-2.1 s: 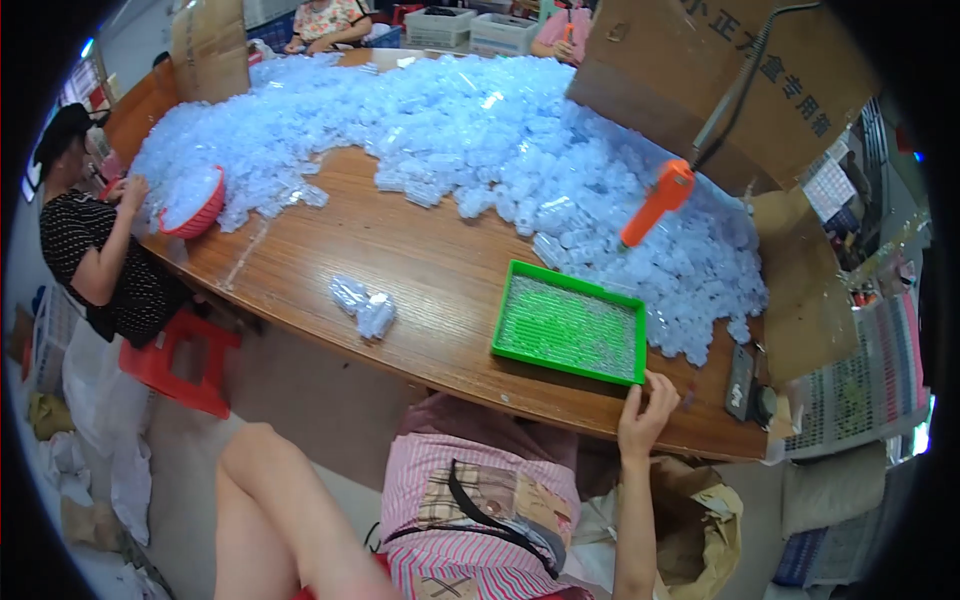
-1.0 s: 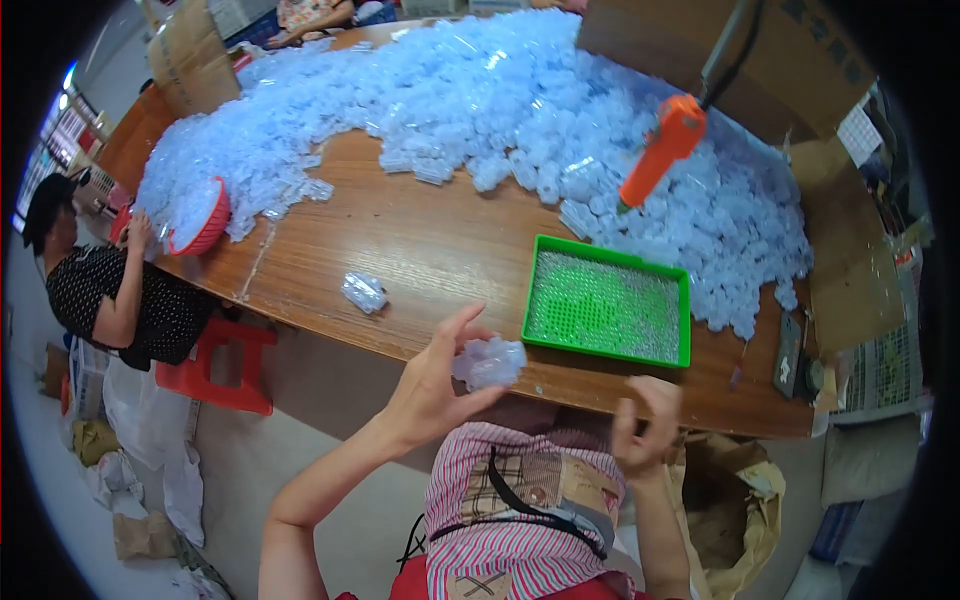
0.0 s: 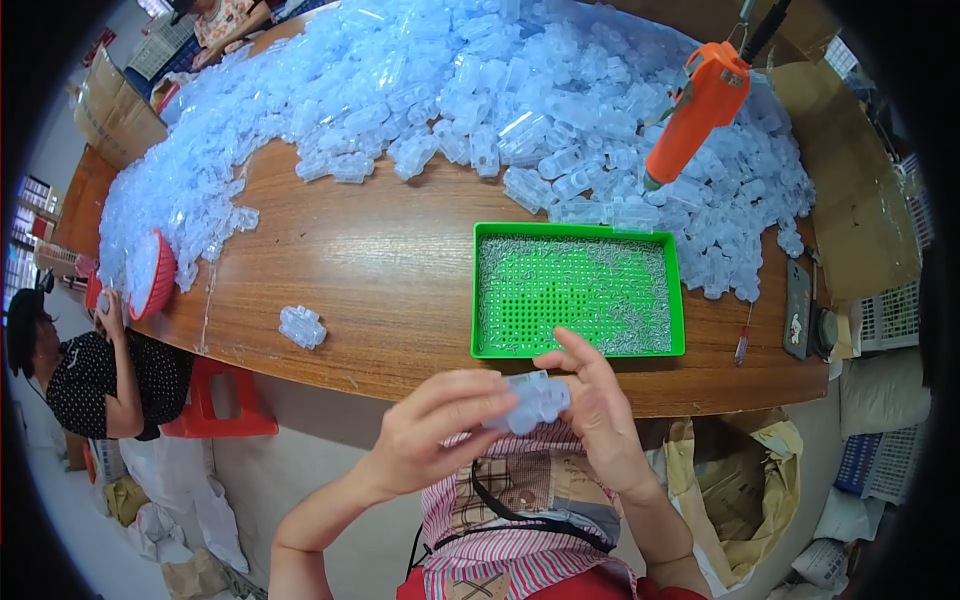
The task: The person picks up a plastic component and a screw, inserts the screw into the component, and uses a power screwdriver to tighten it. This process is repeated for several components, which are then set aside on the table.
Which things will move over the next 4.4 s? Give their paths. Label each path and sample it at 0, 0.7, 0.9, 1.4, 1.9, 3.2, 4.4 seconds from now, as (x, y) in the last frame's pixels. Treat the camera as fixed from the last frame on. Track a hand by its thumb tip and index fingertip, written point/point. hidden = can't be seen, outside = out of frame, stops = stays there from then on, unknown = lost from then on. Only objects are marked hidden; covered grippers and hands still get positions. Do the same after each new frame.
translucent blue plastic component: (533, 402) (494, 403) (493, 391) (505, 360) (495, 360) (499, 362) (512, 368)
translucent blue plastic component: (303, 325) (303, 325) (303, 325) (303, 325) (303, 325) (573, 376) (573, 373)
left hand: (492, 427)/(507, 396) (478, 430)/(494, 405) (476, 417)/(489, 397) (498, 394)/(517, 361) (422, 367)/(411, 334) (490, 387)/(497, 368) (554, 309)/(553, 278)
right hand: (580, 387)/(563, 330) (499, 402)/(483, 390) (526, 389)/(523, 367) (560, 354)/(564, 341) (594, 355)/(591, 341) (586, 387)/(598, 368) (603, 320)/(612, 299)

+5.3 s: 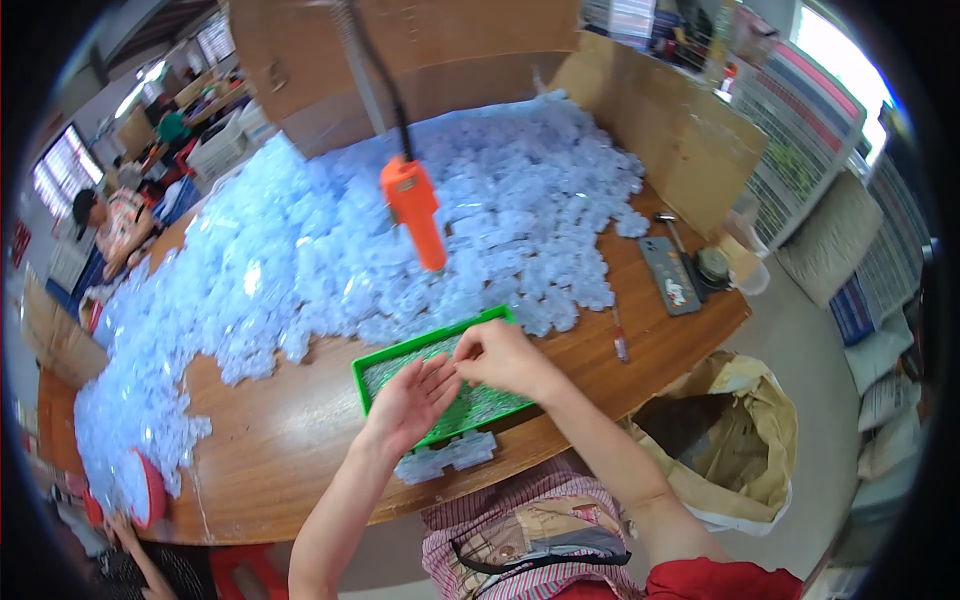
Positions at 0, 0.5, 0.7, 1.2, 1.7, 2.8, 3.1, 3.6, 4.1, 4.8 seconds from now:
handful of small silver screws: hidden (424, 390) (415, 395) (432, 393) (420, 398) (463, 490) (465, 489) (475, 480) (434, 481) hidden
left hand: (418, 357)/(444, 358) (408, 362)/(428, 358) (396, 367)/(425, 353) (401, 365)/(437, 354) (408, 372)/(419, 369) (440, 473)/(474, 458) (442, 474)/(474, 457) (439, 462)/(482, 445) (402, 459)/(432, 446) (428, 463)/(441, 454)
right hand: (460, 367)/(460, 361) (433, 367)/(425, 362) (461, 345)/(452, 338) (432, 380)/(425, 377) (481, 374)/(486, 369) (506, 440)/(501, 430) (511, 443)/(503, 433) (496, 471)/(485, 459) (459, 473)/(459, 460) (456, 471)/(456, 455)

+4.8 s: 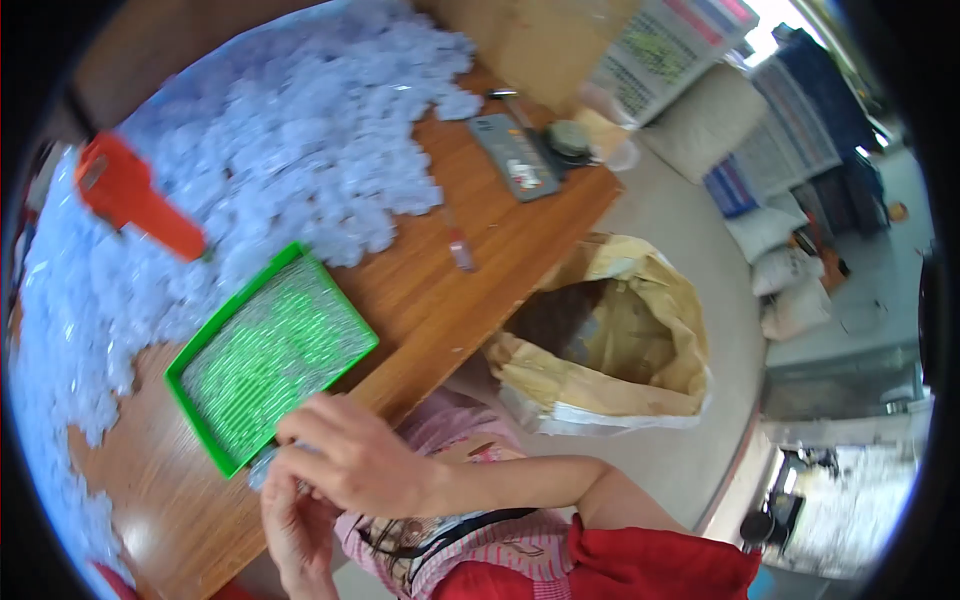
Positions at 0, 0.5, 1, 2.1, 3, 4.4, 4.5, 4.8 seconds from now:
handful of small silver screws: hidden hidden (368, 486) hidden hidden (335, 482) (336, 480) (359, 507)
left hand: (279, 467)/(293, 446) (331, 459)/(354, 456) (326, 454)/(374, 454) (333, 447)/(349, 441) (339, 448)/(354, 441) (296, 464)/(327, 429) (298, 464)/(328, 431) (336, 481)/(362, 466)
right hand: (307, 473)/(296, 456) (348, 448)/(344, 438) (342, 410)/(321, 409) (346, 406)/(326, 407) (367, 433)/(339, 410) (330, 474)/(319, 464) (331, 472)/(321, 462) (333, 428)/(321, 424)

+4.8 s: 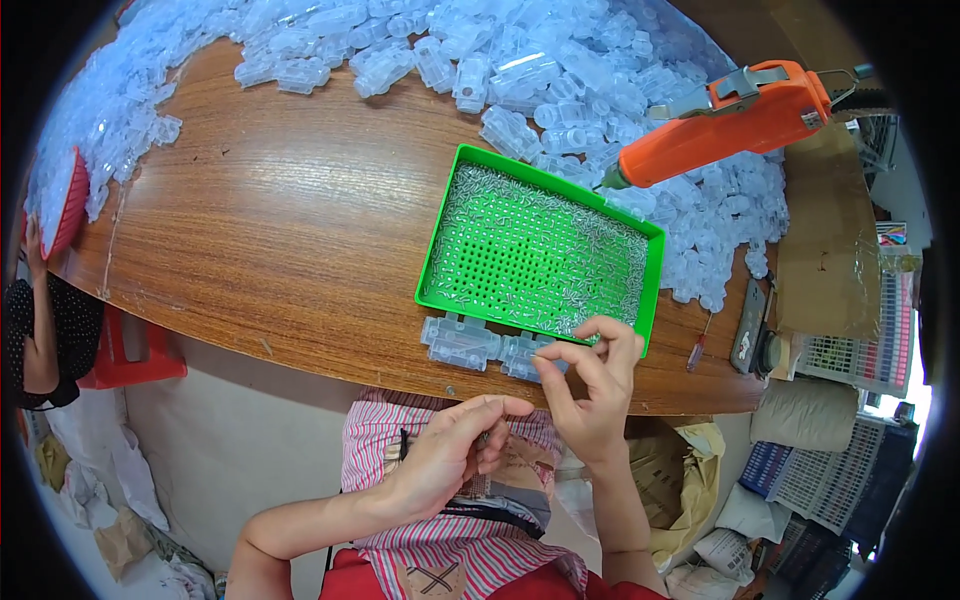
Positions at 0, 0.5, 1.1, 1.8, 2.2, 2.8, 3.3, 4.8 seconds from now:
handful of small silver screws: (483, 439) (492, 431) (490, 434) (485, 415) (475, 416) (461, 417) (450, 418) (438, 419)
left hand: (492, 403)/(524, 412) (497, 392)/(528, 386) (491, 391)/(528, 391) (456, 353)/(526, 358) (476, 384)/(510, 386) (457, 377)/(488, 376) (453, 376)/(488, 377) (436, 377)/(475, 373)
right hand: (542, 366)/(547, 357) (530, 358)/(534, 348) (538, 360)/(539, 345) (514, 424)/(518, 404) (522, 388)/(519, 379) (510, 357)/(511, 340) (516, 359)/(515, 340) (490, 334)/(488, 326)

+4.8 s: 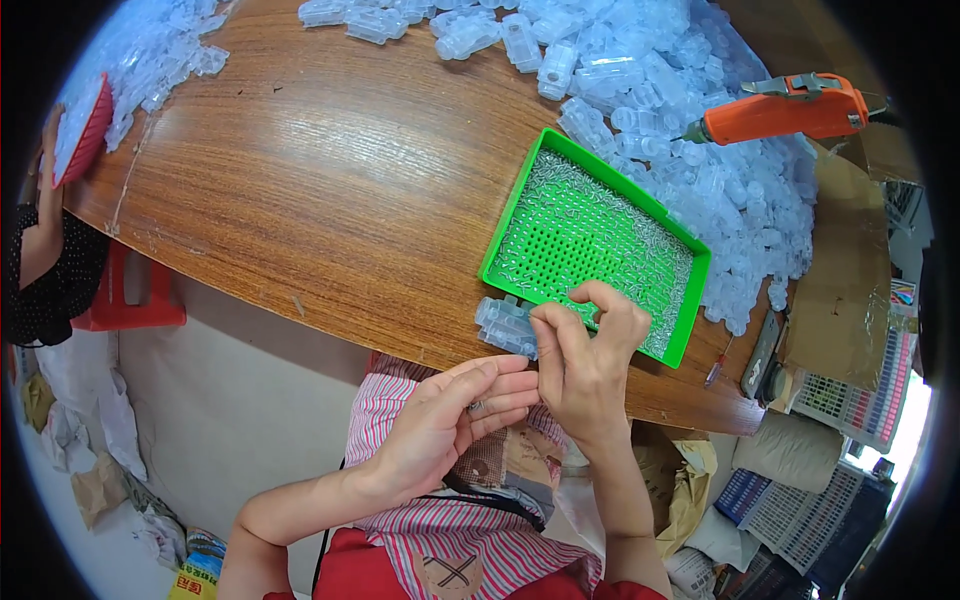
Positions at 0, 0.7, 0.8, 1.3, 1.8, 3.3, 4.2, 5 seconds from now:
handful of small silver screws: (477, 405) (454, 380) (451, 376) (450, 378) (449, 381) (485, 393) (467, 396) (455, 411)
left hand: (484, 362)/(519, 362) (499, 344)/(503, 364) (497, 349)/(499, 367) (497, 354)/(501, 366) (497, 352)/(501, 364) (460, 325)/(536, 337) (476, 352)/(511, 354) (471, 364)/(510, 372)
right hand: (543, 325)/(544, 316) (535, 331)/(540, 316) (534, 331)/(536, 318) (541, 334)/(539, 315) (537, 332)/(537, 314) (513, 413)/(515, 397) (517, 327)/(518, 313) (606, 342)/(611, 334)

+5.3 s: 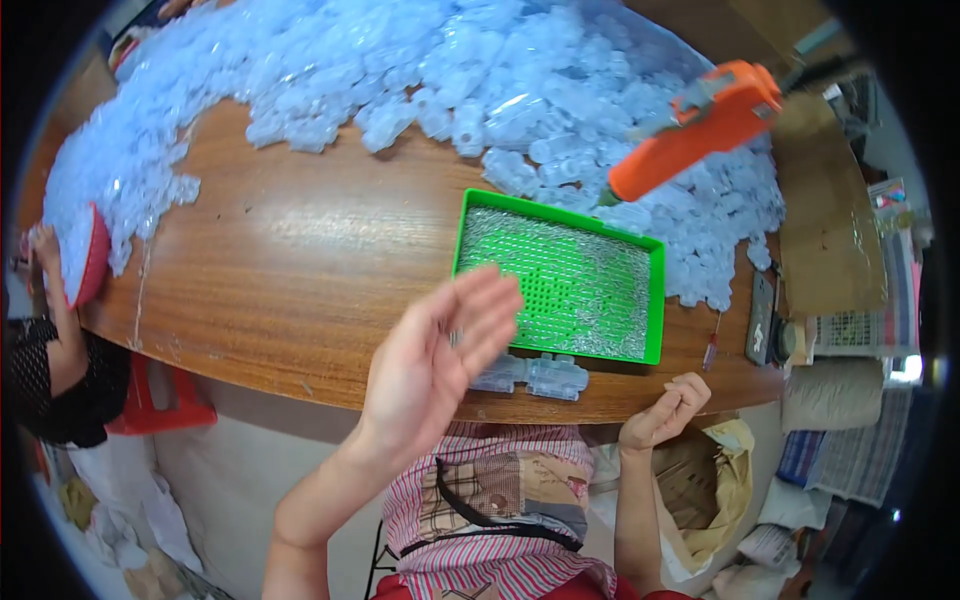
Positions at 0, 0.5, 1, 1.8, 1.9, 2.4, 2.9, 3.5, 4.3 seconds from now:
translucent blue plastic component: (497, 372) (497, 372) (497, 372) (477, 375) (472, 380) (445, 411) (485, 436) stops
orange power screwdriver: (696, 129) (696, 129) (696, 129) (684, 129) (674, 134) (682, 332) (607, 470) (590, 478) (569, 464)
left hand: (441, 284)/(492, 271) (495, 199)/(503, 196) (476, 273)/(472, 242) (469, 371)/(424, 346) (470, 378)/(433, 346) (463, 421)/(435, 388) (500, 440)/(500, 434) (499, 438)/(500, 432) (498, 439)/(491, 432)
right hand: (673, 390)/(666, 388) (652, 385)/(650, 379) (649, 498)/(641, 495) (665, 125)/(656, 90) (648, 134)/(632, 106) (672, 333)/(586, 270) (613, 531)/(539, 427) (607, 553)/(519, 439) (544, 512)/(496, 416)

